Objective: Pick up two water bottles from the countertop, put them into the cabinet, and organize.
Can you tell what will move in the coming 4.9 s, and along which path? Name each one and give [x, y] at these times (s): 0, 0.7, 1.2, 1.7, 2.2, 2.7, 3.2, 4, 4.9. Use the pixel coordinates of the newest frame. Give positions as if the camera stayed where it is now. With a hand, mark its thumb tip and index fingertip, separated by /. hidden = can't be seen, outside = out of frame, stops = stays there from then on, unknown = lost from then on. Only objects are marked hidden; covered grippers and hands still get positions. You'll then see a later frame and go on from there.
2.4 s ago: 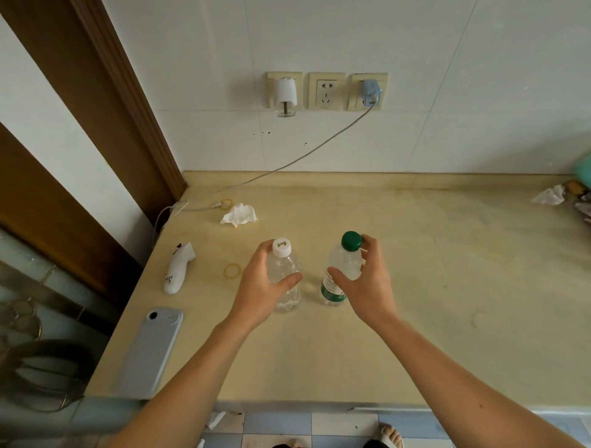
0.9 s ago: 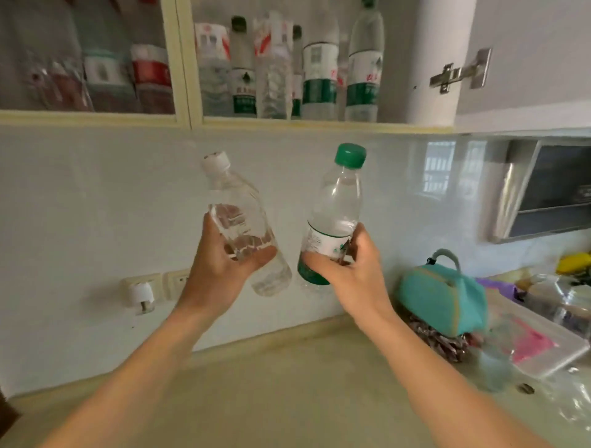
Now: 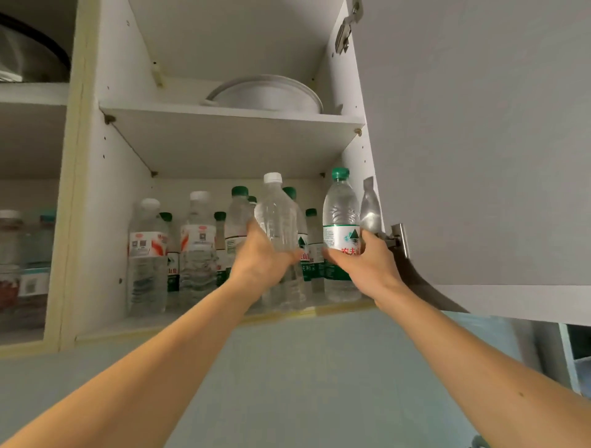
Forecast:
clear unlabeled bottle with white cap: [279, 240] [294, 247] stops
white-capped bottle with red and white label: [199, 251] [199, 251] [199, 251] [199, 251] [201, 251] [186, 255] stops
green-capped bottle with green and white label: [239, 242] [239, 242] [239, 242] [239, 242] [241, 244] [242, 249] [243, 249] [219, 250] [206, 252]
green-capped bottle with red and white label: hidden [258, 236] [258, 236] [258, 236] [258, 236] [258, 236] [258, 236] [245, 245] [248, 244]
left hand: [302, 246]/[271, 216] [314, 252]/[284, 230] [309, 268]/[296, 250] [206, 243]/[188, 213] [225, 248]/[197, 189] [204, 252]/[207, 216] [197, 255]/[200, 215] [234, 246]/[207, 195] [224, 265]/[198, 190]
right hand: [325, 248]/[339, 236] [327, 252]/[353, 240] [335, 257]/[361, 238] [276, 265]/[282, 231] [233, 276]/[260, 224] [234, 273]/[260, 229] [233, 275]/[258, 230] [234, 266]/[254, 230] [236, 267]/[260, 215]

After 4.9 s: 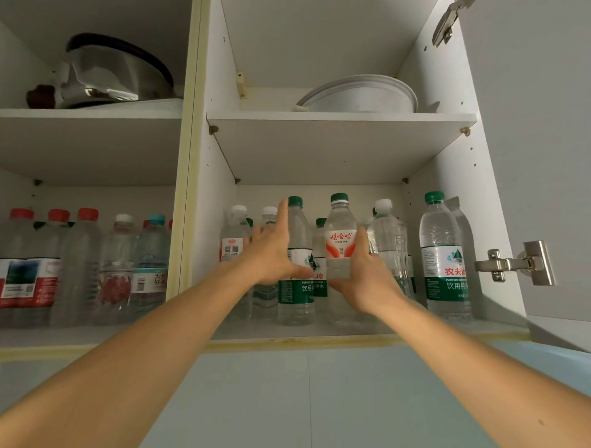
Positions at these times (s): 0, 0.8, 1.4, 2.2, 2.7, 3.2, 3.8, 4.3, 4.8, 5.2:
clear unlabeled bottle with white cap: [389, 256] [389, 256] [389, 256] [389, 256] [393, 262] [394, 261] [376, 262] [369, 266] [364, 267] [364, 271]
green-capped bottle with red and white label: [341, 256] [332, 261] stops
left hand: [314, 276]/[289, 197] [310, 287]/[309, 217] [311, 286]/[310, 220] [323, 260]/[311, 211] [409, 265]/[368, 211] [420, 283]/[381, 210] [393, 288]/[372, 215] [384, 289]/[382, 219] [373, 282]/[369, 222] [399, 237]/[377, 188]
right hand: [327, 280]/[352, 224] [323, 280]/[346, 234] [319, 282]/[338, 246] [356, 256]/[351, 247] [435, 277]/[445, 234] [432, 288]/[459, 231] stops

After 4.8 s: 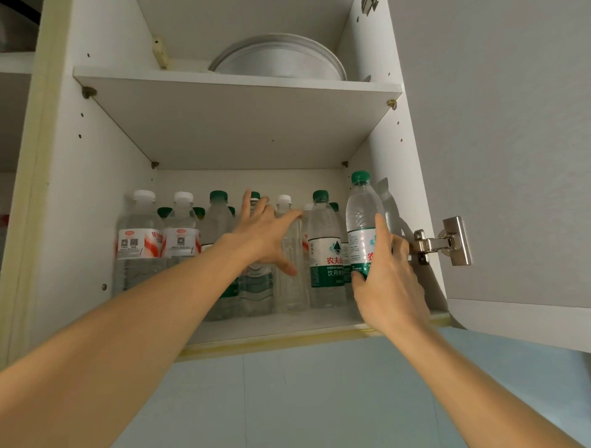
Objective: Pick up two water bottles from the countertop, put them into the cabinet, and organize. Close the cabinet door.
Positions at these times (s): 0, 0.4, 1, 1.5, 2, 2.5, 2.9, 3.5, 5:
green-capped bottle with green and white label: [367, 240] [367, 239] [367, 241] [358, 247] [354, 249] [351, 249] [351, 247] hidden hidden
left hand: [301, 272]/[300, 207] [326, 222]/[305, 169] [338, 205]/[323, 184] [332, 195]/[323, 175] [342, 207]/[322, 182] [327, 284]/[328, 212] [329, 282]/[325, 214] [379, 170]/[375, 166] unknown
right hand: [360, 274]/[382, 214] [359, 277]/[382, 214] [367, 288]/[386, 216] [359, 276]/[373, 236] [346, 277]/[361, 253] [348, 278]/[362, 231] [359, 279]/[358, 221] [483, 116]/[457, 129] unknown

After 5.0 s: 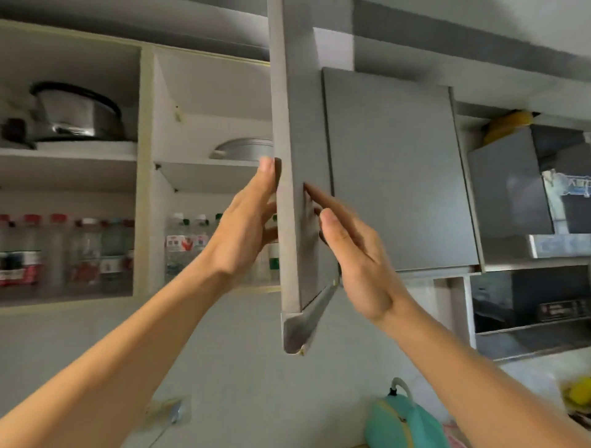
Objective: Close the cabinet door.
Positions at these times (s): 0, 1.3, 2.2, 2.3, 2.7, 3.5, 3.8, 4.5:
gray cabinet door: [303, 166] [248, 196] [115, 184] stops
left hand: [271, 162]/[309, 181] [168, 240]/[138, 211] outside outside unknown
right hand: [321, 215]/[306, 190] [219, 277]/[227, 252] outside/[11, 229] outside outside outside outside [101, 239]/[117, 207]

